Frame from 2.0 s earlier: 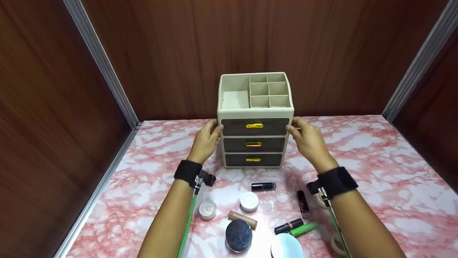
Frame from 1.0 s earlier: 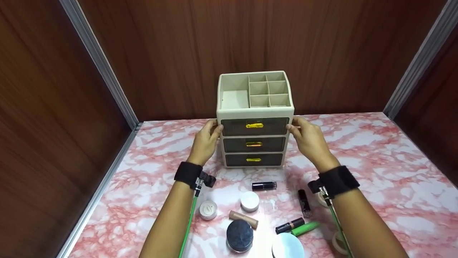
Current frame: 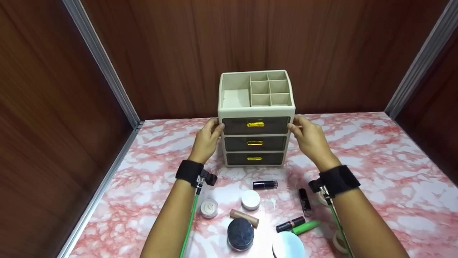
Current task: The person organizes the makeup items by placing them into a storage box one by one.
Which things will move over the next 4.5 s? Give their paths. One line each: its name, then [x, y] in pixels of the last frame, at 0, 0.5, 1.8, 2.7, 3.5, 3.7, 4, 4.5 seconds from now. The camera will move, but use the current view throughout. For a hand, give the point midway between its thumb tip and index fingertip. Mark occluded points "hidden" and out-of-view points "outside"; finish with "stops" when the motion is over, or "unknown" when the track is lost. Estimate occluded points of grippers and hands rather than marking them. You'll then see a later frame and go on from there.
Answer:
translucent drawer with gold handle: [255, 125] [256, 126] [256, 126] [256, 132] [257, 139] [258, 141] stops
left hand: [227, 121] [226, 120] [222, 111] stops
right hand: [292, 121] [294, 119] [265, 123] [265, 133] [267, 148] [268, 151] [268, 156] [269, 159]

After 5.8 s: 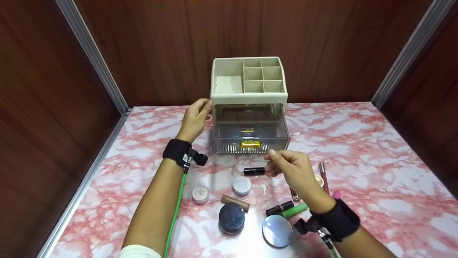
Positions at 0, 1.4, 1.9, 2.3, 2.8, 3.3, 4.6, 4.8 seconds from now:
round silver compact: [278, 231] [277, 230] [277, 229] [276, 228] [274, 228] [274, 225] [279, 194] [281, 182]
right hand: [271, 154] [278, 223] [274, 224] [273, 225] [272, 223] [269, 225] [275, 193] [276, 182]

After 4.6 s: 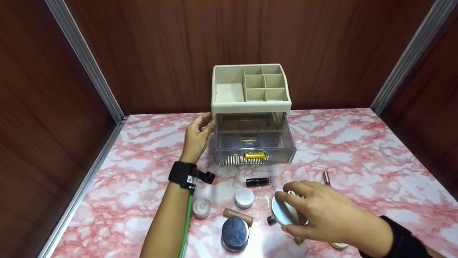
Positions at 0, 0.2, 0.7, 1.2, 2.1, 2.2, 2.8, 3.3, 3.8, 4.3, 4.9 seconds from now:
round silver compact: [289, 210] [291, 197] [291, 177] [285, 153] [276, 130] [274, 128] [262, 129] [261, 136] [264, 140] [266, 141] [268, 142]
right hand: [283, 208] [284, 196] [286, 175] [279, 152] [272, 129] [270, 127] [259, 127] [259, 134] [262, 141] stops

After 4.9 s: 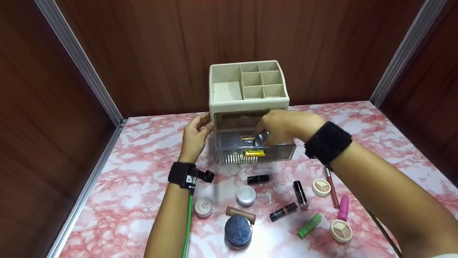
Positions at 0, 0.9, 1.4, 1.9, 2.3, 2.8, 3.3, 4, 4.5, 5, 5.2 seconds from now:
right hand: [262, 142] [258, 137] [260, 132] [259, 139] [256, 159] [255, 176] [250, 186] [238, 215] [236, 231] stops

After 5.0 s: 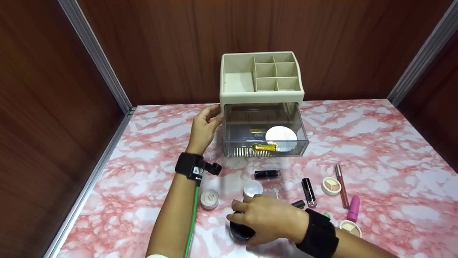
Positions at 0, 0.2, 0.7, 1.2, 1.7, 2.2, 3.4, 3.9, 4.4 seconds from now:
round jar with black lid: [243, 226] [243, 227] [246, 229] [252, 234] [262, 241] [266, 208] [255, 144] [251, 129] [249, 122]
right hand: [241, 229] [241, 228] [244, 229] [248, 236] [256, 244] [260, 210] [250, 143] [246, 128] [245, 120]

